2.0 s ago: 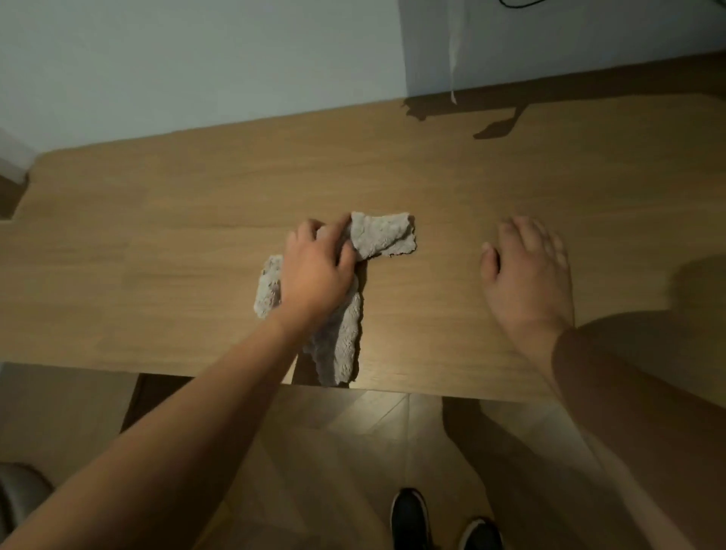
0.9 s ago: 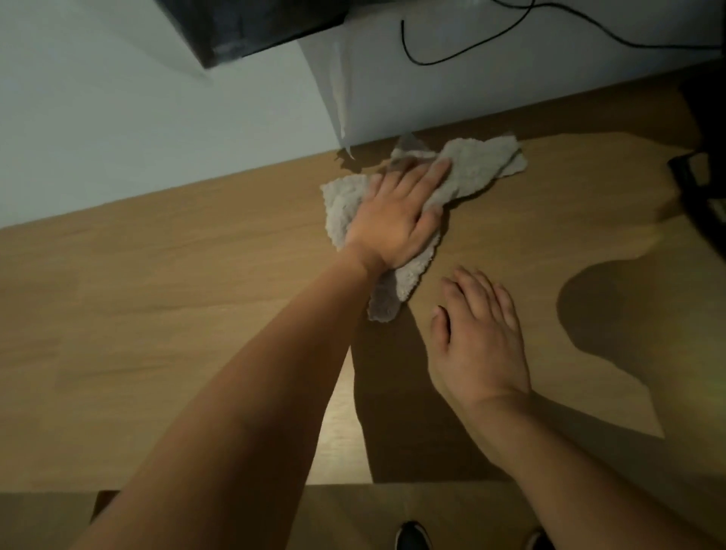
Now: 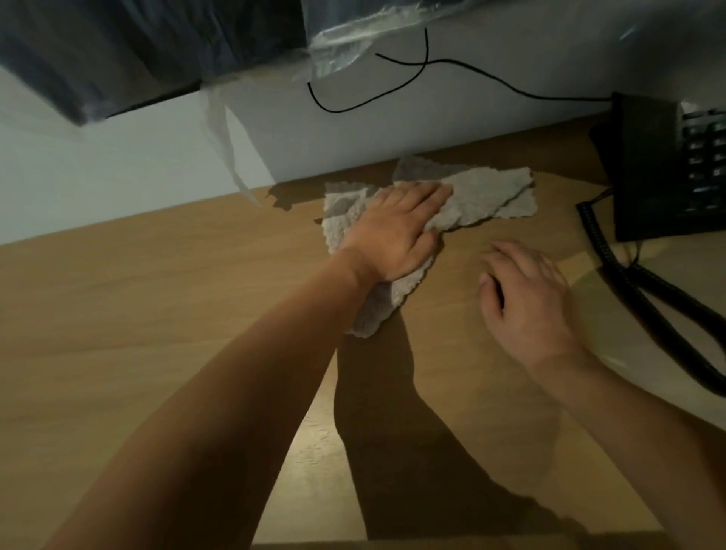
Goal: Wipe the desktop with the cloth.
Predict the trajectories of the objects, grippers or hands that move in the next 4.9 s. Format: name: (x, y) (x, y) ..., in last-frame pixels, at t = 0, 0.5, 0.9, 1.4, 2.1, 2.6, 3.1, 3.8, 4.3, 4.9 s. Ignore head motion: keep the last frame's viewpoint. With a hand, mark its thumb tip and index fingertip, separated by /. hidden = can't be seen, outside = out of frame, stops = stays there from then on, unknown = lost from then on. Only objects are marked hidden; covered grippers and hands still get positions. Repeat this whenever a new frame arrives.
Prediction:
light grey cloth: (411, 225) (418, 206) (446, 230) (443, 221) (444, 313) (448, 330) (454, 352) (500, 360) (515, 359) (500, 380)
left hand: (435, 232)/(437, 196) (431, 212)/(429, 180) (449, 261)/(452, 215) (443, 241)/(445, 203) (445, 355)/(453, 314) (473, 358)/(467, 323) (478, 329)/(468, 292) (506, 350)/(504, 301) (541, 366)/(523, 300) outside
right hand: (491, 275)/(488, 261) (494, 274)/(496, 255) (497, 267)/(501, 234) (500, 267)/(506, 226) (563, 366)/(570, 322) (645, 428)/(631, 376) (686, 429)/(648, 379) (655, 435)/(632, 383) (700, 432)/(695, 362) unknown

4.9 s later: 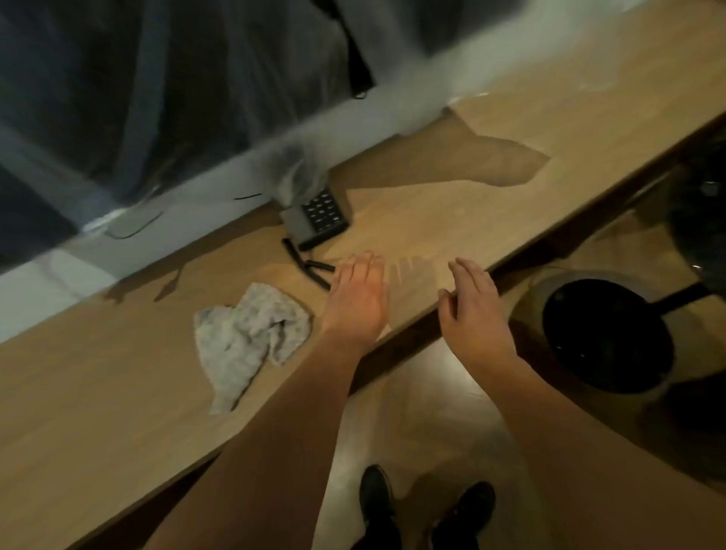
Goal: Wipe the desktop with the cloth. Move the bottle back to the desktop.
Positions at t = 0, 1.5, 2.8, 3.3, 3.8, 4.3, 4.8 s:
clear bottle with green cap: hidden outside outside outside (658, 212) (547, 312) outside
clear bottle with white cap: hidden outside outside outside outside (610, 275) (566, 513)
left hand: (384, 278)/(378, 251) outside outside outside (663, 190)/(645, 175) (552, 286)/(531, 282) outside
right hand: (442, 291)/(452, 260) outside outside outside outside/(724, 171) (605, 263)/(580, 232) (558, 530)/(501, 497)

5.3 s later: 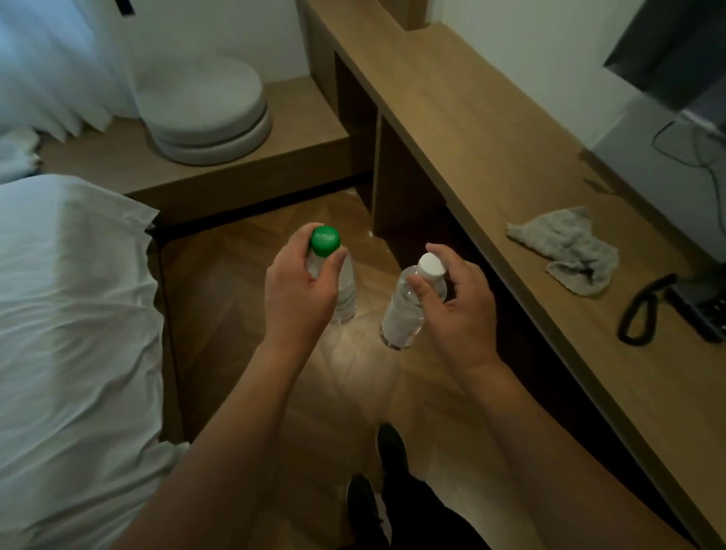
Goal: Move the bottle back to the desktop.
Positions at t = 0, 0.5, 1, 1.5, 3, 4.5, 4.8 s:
clear bottle with green cap: (334, 278) (319, 141) (274, 51) outside outside outside outside
clear bottle with white cap: (410, 304) (380, 149) (318, 42) outside outside outside outside
left hand: (344, 248)/(328, 226) (322, 107)/(310, 94) (276, 22)/(267, 12) outside outside outside outside
right hand: (411, 275)/(426, 243) (376, 133)/(386, 112) (320, 27)/(330, 13) outside outside outside outside

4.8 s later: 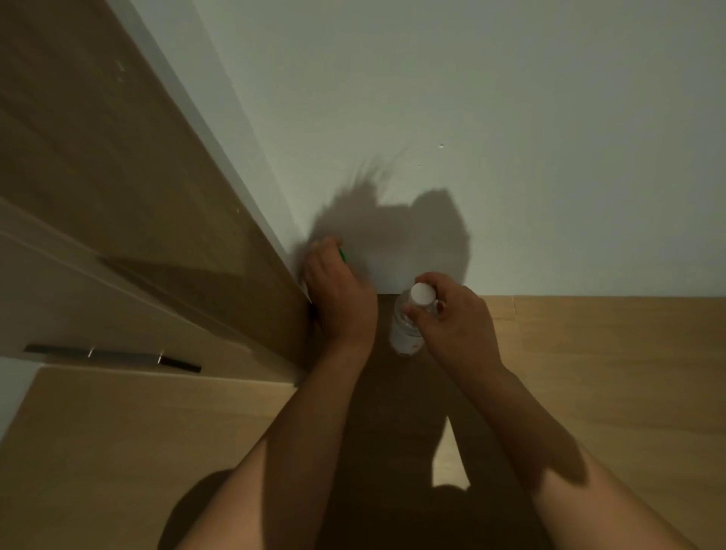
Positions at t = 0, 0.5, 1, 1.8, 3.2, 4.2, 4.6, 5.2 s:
clear bottle with green cap: (340, 278) (332, 279) (331, 278) (338, 296) stops
clear bottle with white cap: (411, 321) (387, 286) (373, 284) (379, 290) stops
left hand: (346, 272)/(338, 247) (362, 303)/(345, 253) (341, 312)/(326, 259) (539, 322)/(540, 290) unknown
right hand: (405, 304)/(413, 286) (379, 273)/(384, 258) (361, 266)/(367, 245) (639, 371)/(678, 329) unknown

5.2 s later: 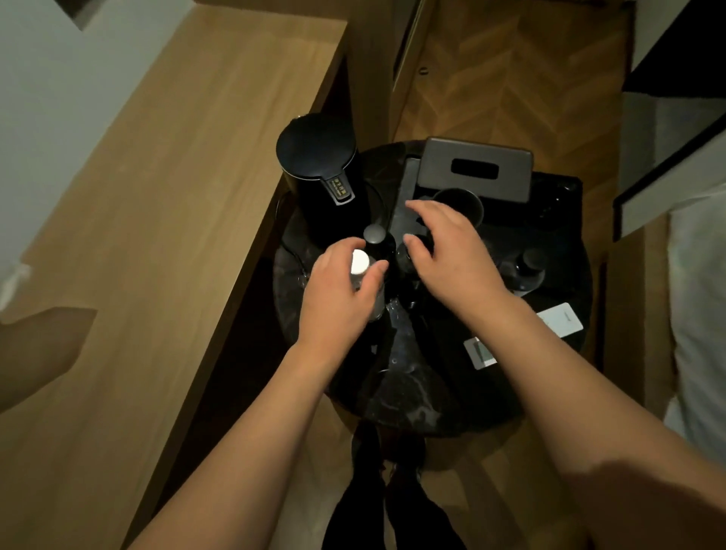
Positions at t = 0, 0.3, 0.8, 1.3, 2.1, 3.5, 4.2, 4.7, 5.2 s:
clear bottle with white cap: (365, 287) (358, 294) (349, 304) (321, 309) (199, 386) hidden hidden hidden hidden
black bottle with dark cap: (379, 246) (375, 247) (376, 253) (359, 264) (214, 364) hidden hidden hidden hidden
left hand: (382, 260)/(364, 238) (366, 270)/(347, 250) (351, 278)/(337, 263) (317, 281)/(304, 266) (135, 368)/(136, 370) unknown
right hand: (407, 235)/(409, 198) (371, 244)/(373, 209) (367, 252)/(375, 216) (347, 255)/(368, 237) (192, 371)/(205, 335) unknown

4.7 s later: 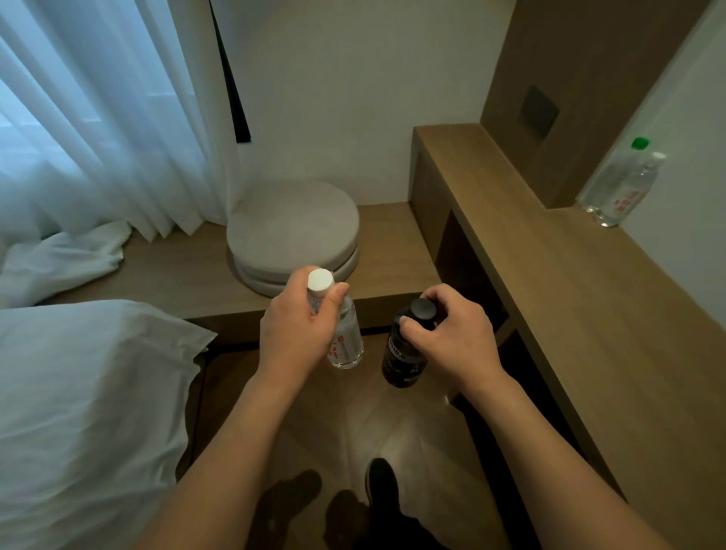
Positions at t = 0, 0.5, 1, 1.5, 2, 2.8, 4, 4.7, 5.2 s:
clear bottle with white cap: (336, 321) (320, 177) (334, 119) (348, 108) (387, 112) (503, 137) (649, 173) (663, 191) (661, 192)
black bottle with dark cap: (410, 345) (374, 190) (374, 135) (382, 120) (417, 131) (515, 161) (658, 195) (675, 210) (668, 211)
left hand: (342, 282)/(329, 277) (323, 148)/(316, 152) (338, 92)/(333, 102) (356, 86)/(350, 92) (401, 92)/(395, 96) (528, 123)/(529, 123) (672, 166)/(674, 163) (668, 185)/(668, 180) (666, 189)/(674, 179)
right hand: (399, 318)/(414, 306) (368, 178)/(379, 171) (371, 125)/(381, 120) (382, 110)/(391, 106) (419, 119)/(428, 118) (529, 147)/(540, 154) (665, 190)/(679, 191) (678, 203)/(692, 208) (670, 204)/(683, 212)

